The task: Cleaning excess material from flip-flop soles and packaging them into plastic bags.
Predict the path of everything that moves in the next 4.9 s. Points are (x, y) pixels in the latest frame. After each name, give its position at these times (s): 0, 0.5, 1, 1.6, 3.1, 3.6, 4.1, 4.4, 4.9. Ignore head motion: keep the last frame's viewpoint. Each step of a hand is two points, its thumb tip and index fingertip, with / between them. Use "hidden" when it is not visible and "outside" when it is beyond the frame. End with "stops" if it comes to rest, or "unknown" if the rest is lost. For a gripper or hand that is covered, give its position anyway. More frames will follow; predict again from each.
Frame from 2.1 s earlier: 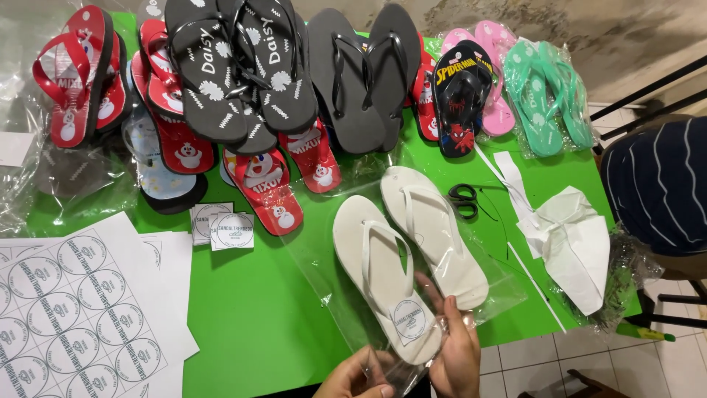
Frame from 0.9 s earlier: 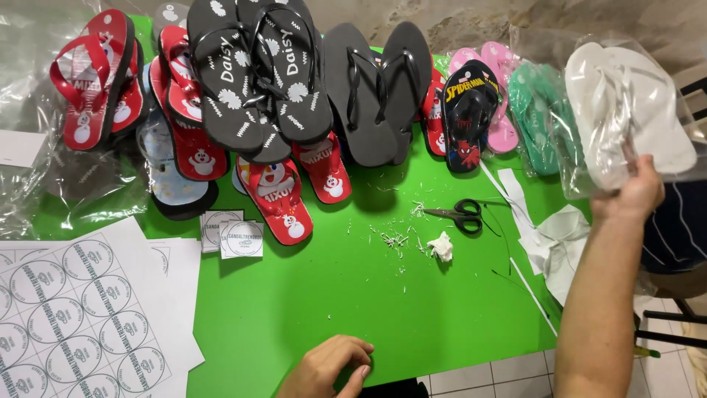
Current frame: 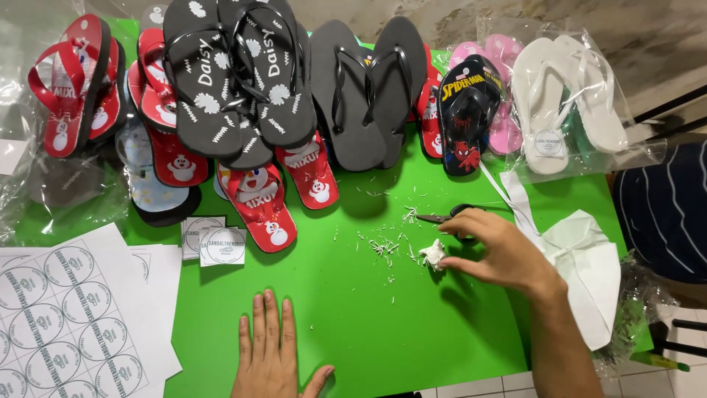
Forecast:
black-handled scissors: (449, 219) (449, 219) (449, 219) (449, 219) (449, 219) (455, 223) (464, 226) (490, 202) (509, 200)
small crumpled white tissue wad: (433, 255) (445, 246) (475, 217) (468, 220) hidden hidden hidden hidden (526, 223)
pile of white rubber shavings: (384, 248) (384, 248) (425, 250) hidden (474, 254) stops
left hand: (337, 365)/(285, 301) (399, 315)/(366, 252) (428, 291)/(413, 225) (458, 317)/(446, 251) (403, 252)/(356, 191) (422, 255)/(394, 188) (431, 304)/(416, 210) (468, 290)/(453, 220) (435, 263)/(424, 187)
right hand: (444, 265)/(443, 232) (452, 254)/(456, 246) (482, 228)/(488, 221) (476, 230)/(482, 224) (480, 238)/(468, 233) (471, 238)/(464, 228) (477, 237)/(474, 219) (494, 218)/(497, 189) (509, 215)/(516, 185)

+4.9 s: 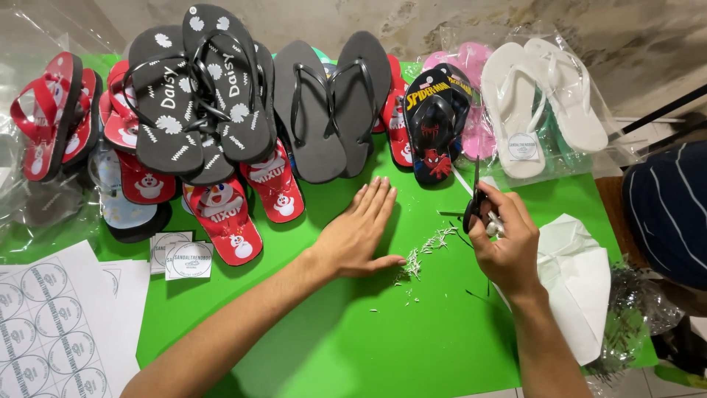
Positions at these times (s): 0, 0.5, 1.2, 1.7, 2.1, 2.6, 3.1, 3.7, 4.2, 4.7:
black-handled scissors: (475, 201) (469, 202) (478, 209) (489, 210) (453, 234) (444, 244) (453, 232) (442, 211) (441, 207) (407, 256)
small crumpled white tissue wad: (494, 224) (490, 225) (501, 229) (508, 228) (498, 232) (486, 236) (491, 260) stops
pile of white rubber shavings: (424, 251) (446, 248) (453, 225) (451, 265) (434, 268) (434, 268) (434, 268) (434, 268) (434, 268) hidden
left hand: (407, 267)/(394, 192) (424, 321)/(441, 248) (476, 303)/(464, 243) (470, 274)/(457, 270) (451, 242)/(443, 211) (455, 223)/(426, 221) (451, 209)/(431, 223) (430, 186)/(423, 216) (425, 181)/(421, 215) (397, 233)/(387, 242)
right hand: (474, 216)/(480, 186) (473, 216)/(476, 186) (481, 223)/(484, 195) (490, 223)/(492, 192) (452, 237)/(450, 215) (467, 238)/(458, 210) (353, 333)/(333, 305) (340, 327)/(325, 288) (349, 310)/(326, 292) (400, 259)/(402, 223)

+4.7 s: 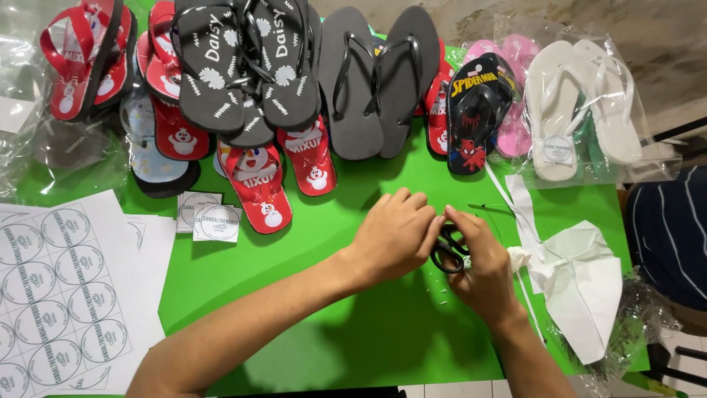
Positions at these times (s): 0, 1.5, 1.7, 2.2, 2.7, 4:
black-handled scissors: (447, 245) (534, 223) (543, 228) (510, 254) (535, 216) (536, 230)
pile of white rubber shavings: hidden (478, 230) (467, 256) stops
left hand: (437, 222)/(423, 229) (504, 315)/(500, 245) (423, 245)/(466, 212) (471, 211)/(508, 206) (490, 319)/(535, 299) (494, 250)/(515, 242)
right hand: (433, 247)/(443, 211) (530, 227)/(518, 204) (535, 229)/(525, 204) (496, 257)/(480, 222) (544, 225)/(503, 190) (517, 237)/(507, 215)

